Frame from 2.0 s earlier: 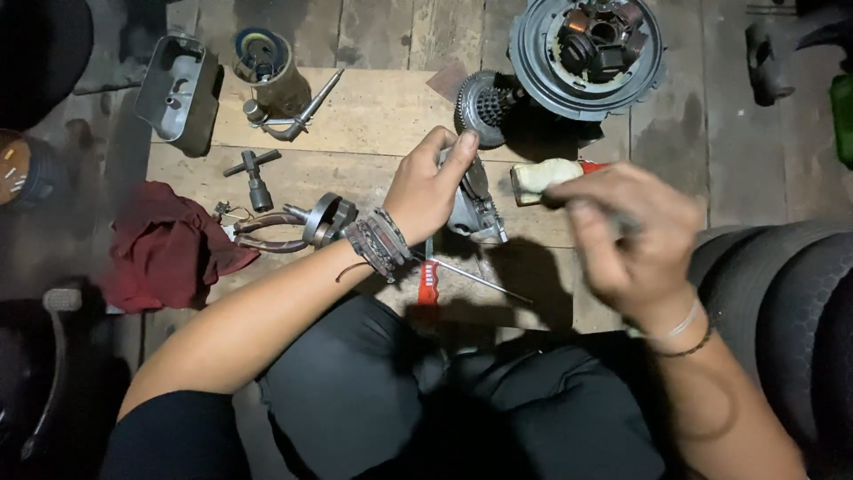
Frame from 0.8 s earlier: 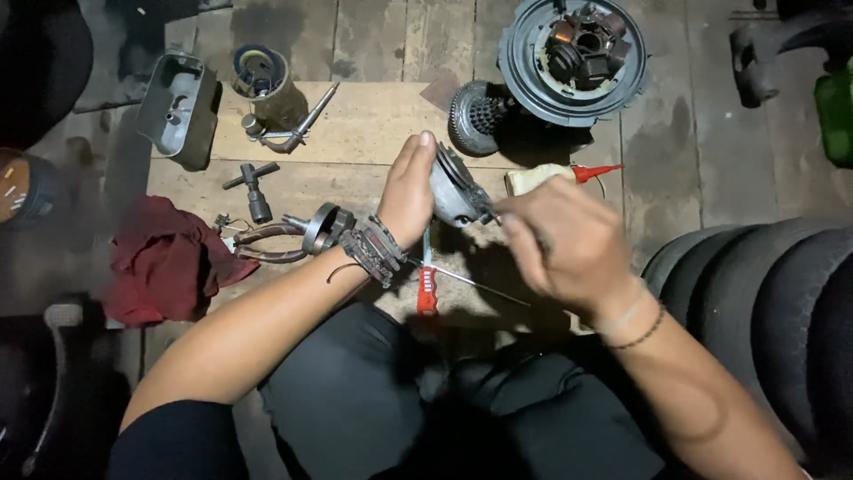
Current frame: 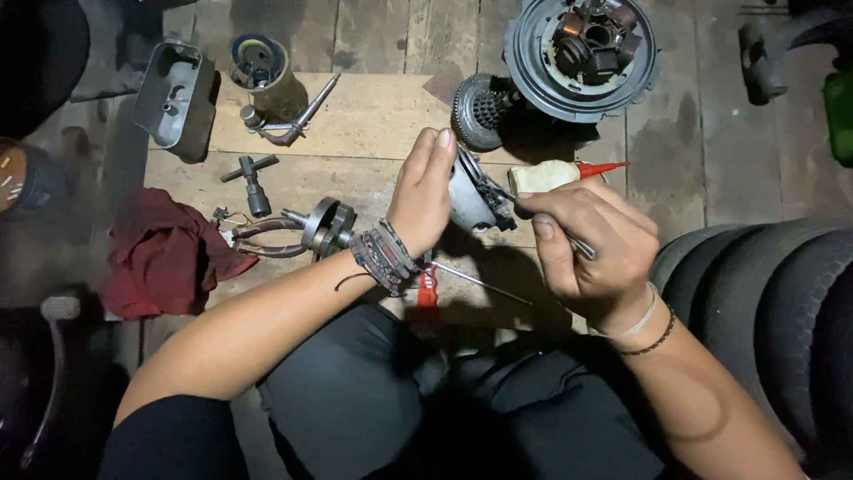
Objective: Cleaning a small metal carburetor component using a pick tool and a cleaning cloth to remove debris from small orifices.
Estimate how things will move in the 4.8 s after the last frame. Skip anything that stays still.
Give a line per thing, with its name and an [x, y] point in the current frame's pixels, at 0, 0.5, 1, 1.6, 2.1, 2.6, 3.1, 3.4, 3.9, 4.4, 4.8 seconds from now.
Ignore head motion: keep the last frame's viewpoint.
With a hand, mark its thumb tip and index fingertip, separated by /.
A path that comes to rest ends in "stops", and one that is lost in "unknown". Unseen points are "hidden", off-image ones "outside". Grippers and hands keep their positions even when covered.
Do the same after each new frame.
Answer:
grey round metal carburetor component: [475, 195] [465, 193] [461, 188] [461, 171] [468, 170] [465, 166] [472, 162] [474, 165] [471, 158] [467, 162] [451, 168]
small metal-handled brush: [544, 221] [537, 216] [536, 170] [523, 179] [525, 184] [523, 176] [524, 172] [525, 172] [517, 166] [506, 168] [496, 178]
left hand: [442, 137]/[452, 166] [438, 137]/[456, 158] [422, 122]/[441, 138] [415, 125]/[433, 145] [419, 118]/[432, 146] [416, 121]/[430, 146] [421, 127]/[433, 139] [424, 130]/[433, 141] [434, 136]/[427, 135] [451, 149]/[426, 142] [445, 152]/[422, 143]
right hand: [543, 213]/[520, 203] [533, 208]/[513, 206] [549, 174]/[535, 154] [540, 189]/[526, 171] [542, 191]/[524, 176] [545, 184]/[527, 169] [544, 182]/[530, 167] [544, 187]/[531, 171] [538, 186]/[527, 170] [528, 188]/[518, 172] [523, 197]/[516, 181]

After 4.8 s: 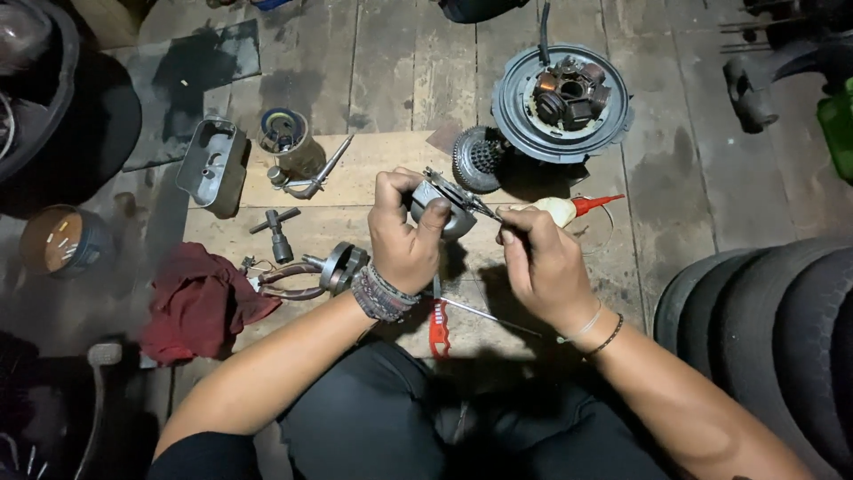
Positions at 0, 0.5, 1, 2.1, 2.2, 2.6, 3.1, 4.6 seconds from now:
grey round metal carburetor component: [445, 208] [433, 215] [430, 212] [428, 203] [429, 215] [428, 215] [426, 211] [424, 208]
small metal-handled brush: [490, 215] [479, 226] [481, 225] [507, 241] [508, 244] [505, 244] [525, 269] [525, 269]
left hand: [438, 195]/[419, 188] [449, 232]/[417, 200] [442, 224]/[414, 195] [402, 151]/[412, 176] [413, 168]/[419, 191] [410, 170]/[418, 191] [406, 165]/[412, 188] [389, 159]/[403, 175]
right hand: [513, 230]/[506, 216] [499, 242]/[499, 230] [494, 237]/[492, 228] [524, 249]/[520, 230] [527, 252]/[523, 234] [511, 253]/[510, 232] [481, 293]/[489, 290] [507, 257]/[490, 239]

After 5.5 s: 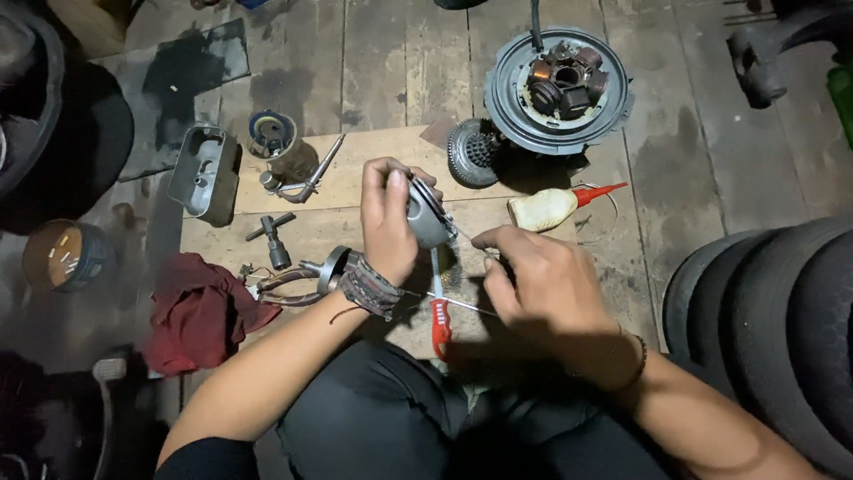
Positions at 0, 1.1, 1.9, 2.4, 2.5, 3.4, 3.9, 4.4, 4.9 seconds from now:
grey round metal carburetor component: [428, 215] [450, 236] [446, 254] [446, 243] [443, 239] [448, 249] [448, 243] [443, 246] [449, 252]
thin dark pick tool: [480, 245] [471, 244] [518, 199] [523, 220] [520, 221] [532, 210] [500, 221] [508, 225] [485, 235]
left hand: [391, 169]/[402, 170] [433, 179]/[448, 196] [457, 210]/[472, 216] [437, 195]/[455, 203] [435, 191]/[456, 201] [448, 201]/[458, 216] [443, 194]/[452, 209] [434, 195]/[449, 211] [440, 194]/[463, 215]
right hand: [493, 265]/[481, 248] [471, 244]/[461, 236] [497, 221]/[489, 222] [488, 234]/[481, 232] [484, 236]/[477, 235] [500, 229]/[495, 231] [480, 239]/[480, 238] [481, 246]/[475, 247] [472, 248]/[488, 254]

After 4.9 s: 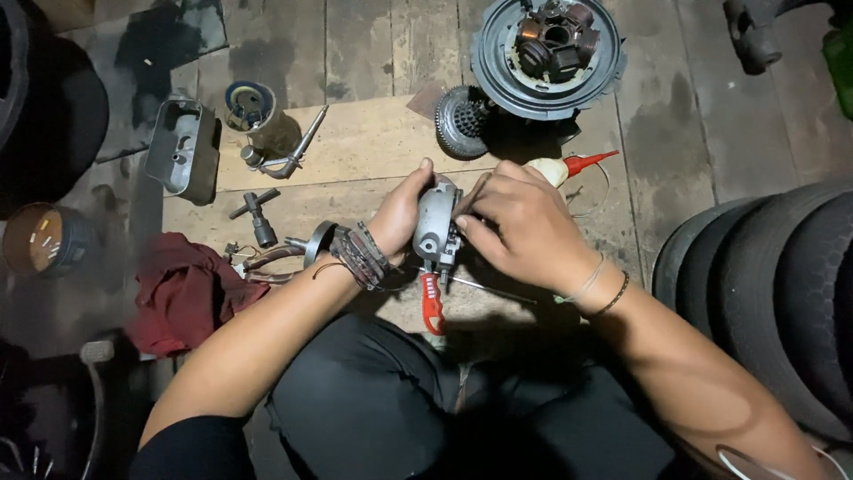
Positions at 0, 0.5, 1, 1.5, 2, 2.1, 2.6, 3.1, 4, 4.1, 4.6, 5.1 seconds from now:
grey round metal carburetor component: [437, 224] [437, 226] [440, 220] [448, 239] [438, 229] [442, 228] [435, 236] [444, 236] [446, 245] [443, 246] [433, 224] [438, 233]
thin dark pick tool: [472, 203] [533, 174] [526, 185] [562, 149] [501, 197] [510, 178] [576, 144] [513, 181] [564, 156] [581, 148] [500, 197] [477, 209]
left hand: [426, 164]/[450, 186] [436, 164]/[472, 181] [435, 167]/[460, 174] [451, 182]/[470, 193] [444, 173]/[468, 185] [444, 173]/[466, 182] [451, 190]/[469, 198] [446, 189]/[455, 195] [460, 201]/[461, 213] [455, 201]/[458, 216] [438, 173]/[459, 180] [443, 180]/[456, 188]
right hand: [459, 216]/[475, 223] [499, 191]/[492, 193] [493, 206]/[493, 196] [528, 161]/[520, 165] [479, 216]/[472, 216] [483, 205]/[479, 200] [544, 164]/[540, 152] [482, 218]/[481, 200] [544, 171]/[534, 158] [554, 165]/[556, 147] [473, 213]/[466, 205] [460, 227]/[452, 216]

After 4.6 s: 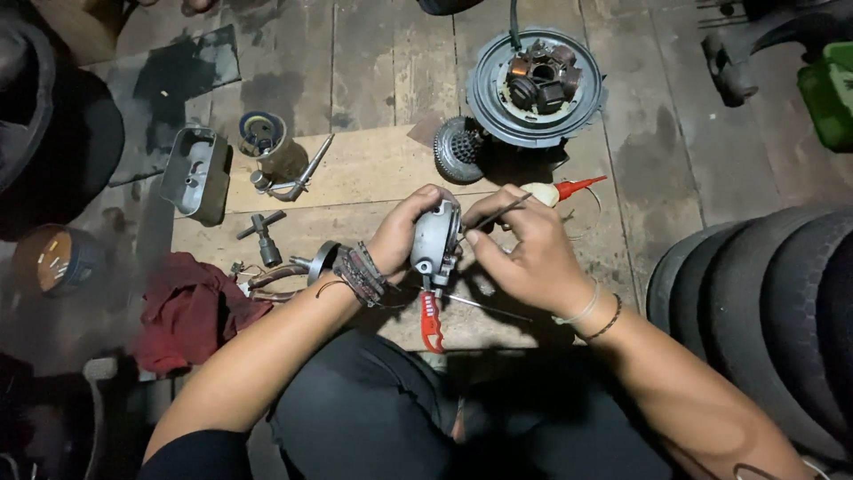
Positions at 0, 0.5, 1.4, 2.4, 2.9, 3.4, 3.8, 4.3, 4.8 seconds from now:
grey round metal carburetor component: [435, 241] [439, 251] [438, 245] [442, 245] [436, 244] [433, 241] [446, 255] [438, 230] [425, 239]
thin dark pick tool: [496, 215] [475, 226] [498, 216] [494, 194] [506, 201] [481, 220] [512, 193] [538, 183] [515, 195]
left hand: [440, 194]/[459, 201] [444, 201]/[456, 209] [437, 186]/[460, 208] [439, 189]/[456, 210] [436, 187]/[456, 209] [420, 175]/[449, 204] [456, 198]/[470, 226] [427, 171]/[458, 199] [416, 169]/[444, 198]
right hand: [471, 230]/[465, 222] [459, 242]/[452, 233] [476, 233]/[471, 219] [480, 213]/[465, 193] [488, 218]/[477, 194] [461, 231]/[454, 218] [499, 193]/[489, 187] [512, 194]/[506, 175] [498, 202]/[489, 185]

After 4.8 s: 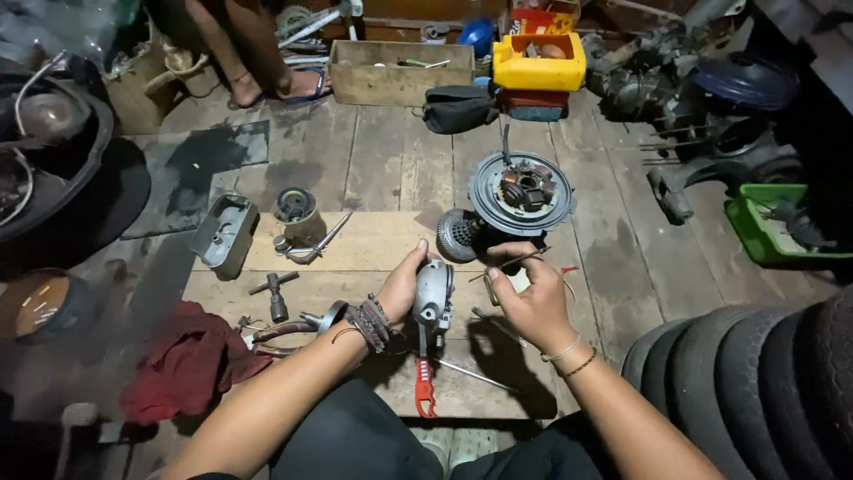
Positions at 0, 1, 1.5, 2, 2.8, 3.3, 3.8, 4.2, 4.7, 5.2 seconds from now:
grey round metal carburetor component: [432, 297] [433, 294] [443, 309] [440, 307] [433, 301] [441, 307] [457, 300] [470, 282] [461, 287] [446, 287]
thin dark pick tool: [510, 263] [507, 281] [481, 283] [520, 262] [529, 263] [477, 261] [485, 268] hidden hidden hidden
left hand: [430, 239]/[449, 265] [433, 251]/[448, 270] [448, 263]/[458, 277] [448, 263]/[462, 278] [433, 261]/[453, 268] [443, 274]/[461, 272] [462, 261]/[471, 249] [463, 249]/[479, 255] [449, 253]/[462, 272] [443, 246]/[463, 281]
right hand: [496, 268]/[490, 254] [483, 283]/[478, 274] [466, 289]/[458, 277] [500, 269]/[497, 252] [515, 266]/[507, 264] [467, 295]/[470, 270] [467, 301]/[478, 262] [477, 282]/[498, 260] [467, 276]/[483, 266] [472, 311]/[475, 255]

